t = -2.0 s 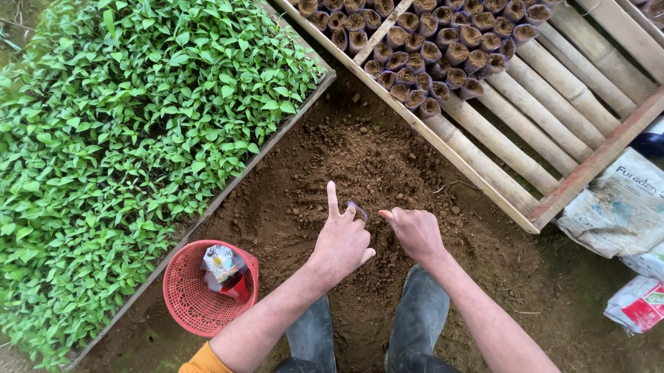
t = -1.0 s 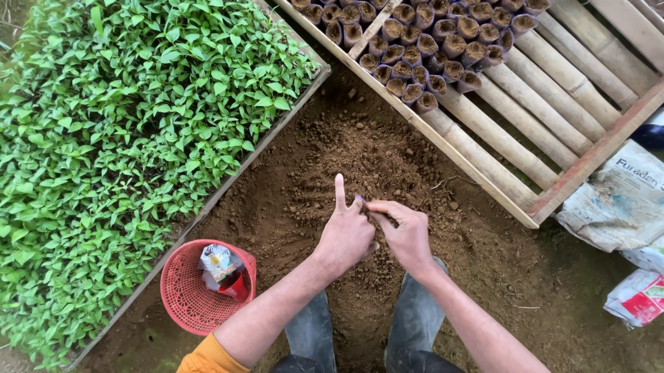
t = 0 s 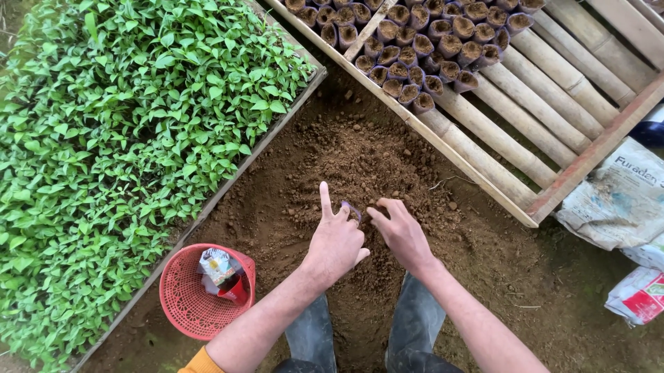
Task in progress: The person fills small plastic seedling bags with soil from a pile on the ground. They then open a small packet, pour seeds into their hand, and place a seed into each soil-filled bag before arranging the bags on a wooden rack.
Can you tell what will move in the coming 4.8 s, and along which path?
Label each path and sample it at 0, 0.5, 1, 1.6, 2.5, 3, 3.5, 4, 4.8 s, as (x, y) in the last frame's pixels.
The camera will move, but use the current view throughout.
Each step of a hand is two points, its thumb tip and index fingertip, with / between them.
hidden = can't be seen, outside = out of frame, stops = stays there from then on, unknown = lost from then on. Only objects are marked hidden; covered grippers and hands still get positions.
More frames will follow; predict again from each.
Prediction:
right hand: (375, 222)/(371, 210) (378, 209)/(373, 197) (363, 186)/(355, 185) (344, 190)/(338, 177) (384, 200)/(382, 198) (389, 203)/(378, 196) (373, 212)/(373, 201) (362, 211)/(352, 209) (365, 194)/(367, 188)

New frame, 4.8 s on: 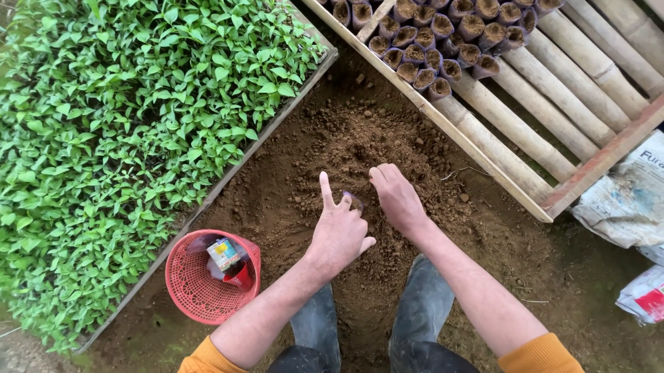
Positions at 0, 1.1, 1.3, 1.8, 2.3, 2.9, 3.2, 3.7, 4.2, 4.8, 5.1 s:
small purple plastic seedling bag: (353, 202) (361, 199) (364, 196) (367, 200) (364, 200) (364, 204) (364, 202) (362, 196) stops
left hand: (373, 243)/(351, 230) (377, 241)/(358, 226) (380, 238)/(365, 219) (382, 240)/(363, 226) (381, 240)/(362, 225) (381, 242)/(360, 229) (380, 241)/(359, 229) (379, 236)/(367, 218) (380, 236)/(364, 221) (382, 240)/(369, 221) (383, 239)/(371, 218)
right hand: (373, 183)/(375, 177) (382, 191)/(375, 188) (381, 204)/(373, 201) (388, 193)/(383, 191) (402, 199)/(395, 186) (394, 189)/(396, 197) (381, 195)/(376, 186) (368, 207)/(361, 200) (387, 191)/(381, 191) (391, 207)/(371, 201) (387, 211)/(371, 201)

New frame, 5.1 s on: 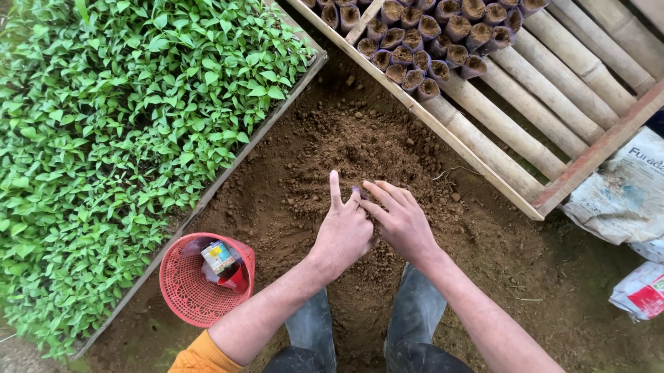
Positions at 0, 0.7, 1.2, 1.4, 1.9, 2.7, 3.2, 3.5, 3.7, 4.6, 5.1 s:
left hand: (375, 239)/(363, 219) (372, 239)/(352, 220) (373, 237)/(357, 217) (373, 237)/(356, 218) (370, 238)/(351, 221) (368, 239)/(348, 223) (366, 240)/(348, 224) (371, 240)/(356, 223) (367, 239)/(356, 220) (335, 203)/(340, 190) (331, 199)/(338, 184)
right hand: (378, 211)/(362, 201) (386, 186)/(375, 186) (386, 191)/(379, 185) (389, 191)/(380, 189) (380, 190)/(376, 185) (374, 195)/(364, 189) (360, 200)/(352, 197) (369, 207)/(354, 204) (369, 208)/(358, 203) (372, 200)/(361, 189) (354, 197)/(350, 196)

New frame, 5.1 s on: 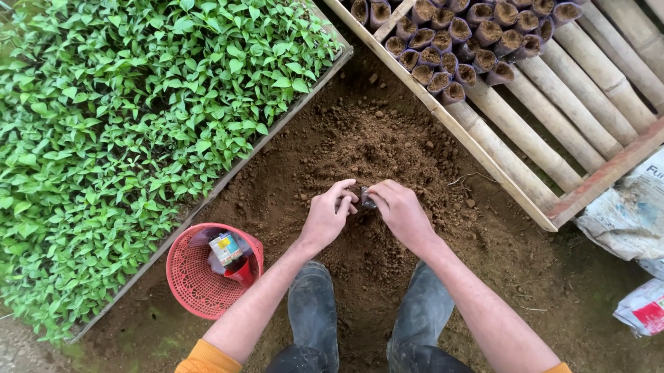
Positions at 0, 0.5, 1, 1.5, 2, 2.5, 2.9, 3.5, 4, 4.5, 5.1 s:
small purple plastic seedling bag: (366, 199) (380, 217) (393, 216) (394, 217) (393, 224) (361, 207) (346, 197) (374, 202) (345, 194) (349, 194) (374, 200)
left hand: (347, 197)/(355, 182) (374, 184)/(397, 210) (391, 189)/(408, 214) (385, 188)/(404, 205) (396, 194)/(410, 216) (356, 181)/(372, 203) (338, 172)/(358, 195) (368, 177)/(385, 200) (337, 172)/(354, 190) (340, 172)/(359, 190) (370, 177)/(385, 198)
right hand: (371, 196)/(366, 195) (390, 213)/(385, 210) (415, 220)/(408, 213) (401, 234)/(394, 227) (403, 216)/(399, 208) (405, 201)/(405, 184) (404, 197)/(394, 193) (393, 211)/(381, 203) (411, 201)/(409, 179) (415, 192)/(411, 186) (398, 205)/(389, 195)

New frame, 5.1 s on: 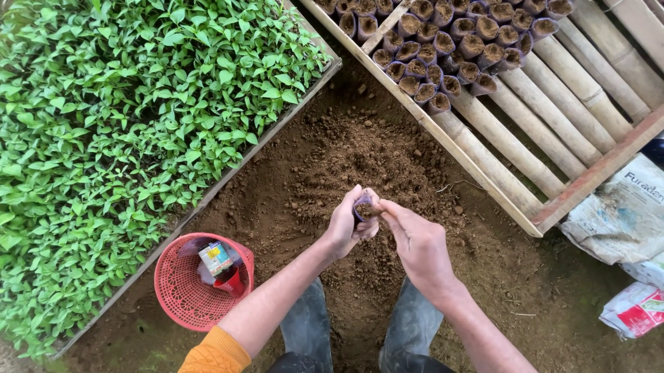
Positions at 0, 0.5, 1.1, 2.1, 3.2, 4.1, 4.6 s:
small purple plastic seedling bag: (364, 208) (341, 204) (338, 204) (348, 205) (347, 203) (364, 212) (366, 214)
left hand: (360, 186)/(375, 207) (334, 181)/(350, 200) (332, 180)/(348, 199) (343, 183)/(357, 201) (343, 182)/(356, 198) (361, 186)/(378, 211) (366, 193)/(384, 210)
right hand: (387, 214)/(377, 204) (388, 212)/(403, 227) (379, 217)/(372, 211) (399, 216)/(391, 211) (400, 221)/(390, 213) (360, 230)/(363, 214) (375, 215)/(372, 207)

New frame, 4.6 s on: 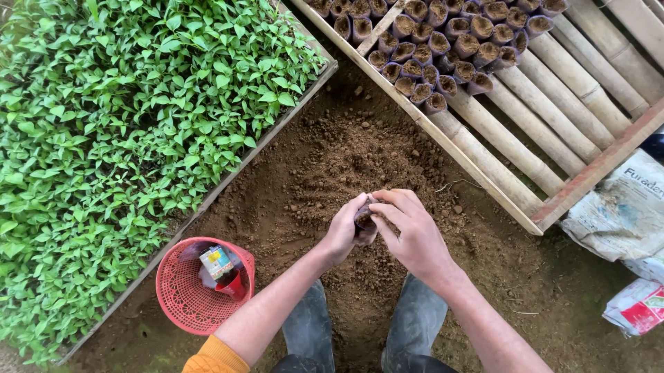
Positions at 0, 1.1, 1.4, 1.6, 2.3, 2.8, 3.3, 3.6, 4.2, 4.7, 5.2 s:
small purple plastic seedling bag: (364, 214) (370, 219) (368, 217) (369, 221) (325, 197) (333, 199) (325, 195) (335, 203) (360, 209) (337, 203) (329, 200)
left hand: (365, 194)/(383, 210) (374, 200)/(383, 223) (371, 199)/(384, 219) (374, 201)/(385, 221) (323, 176)/(335, 193) (331, 180)/(343, 196) (322, 175)/(335, 191) (333, 183)/(345, 200) (359, 190)/(374, 208) (333, 187)/(346, 203) (327, 182)/(340, 197)
right hand: (373, 216)/(370, 208) (381, 217)/(383, 218) (378, 221)/(381, 209) (378, 217)/(376, 212) (390, 222)/(381, 216) (396, 207)/(392, 213) (367, 212)/(362, 196) (372, 211)/(361, 204) (373, 217)/(365, 206) (393, 214)/(387, 209) (369, 195)/(364, 176)

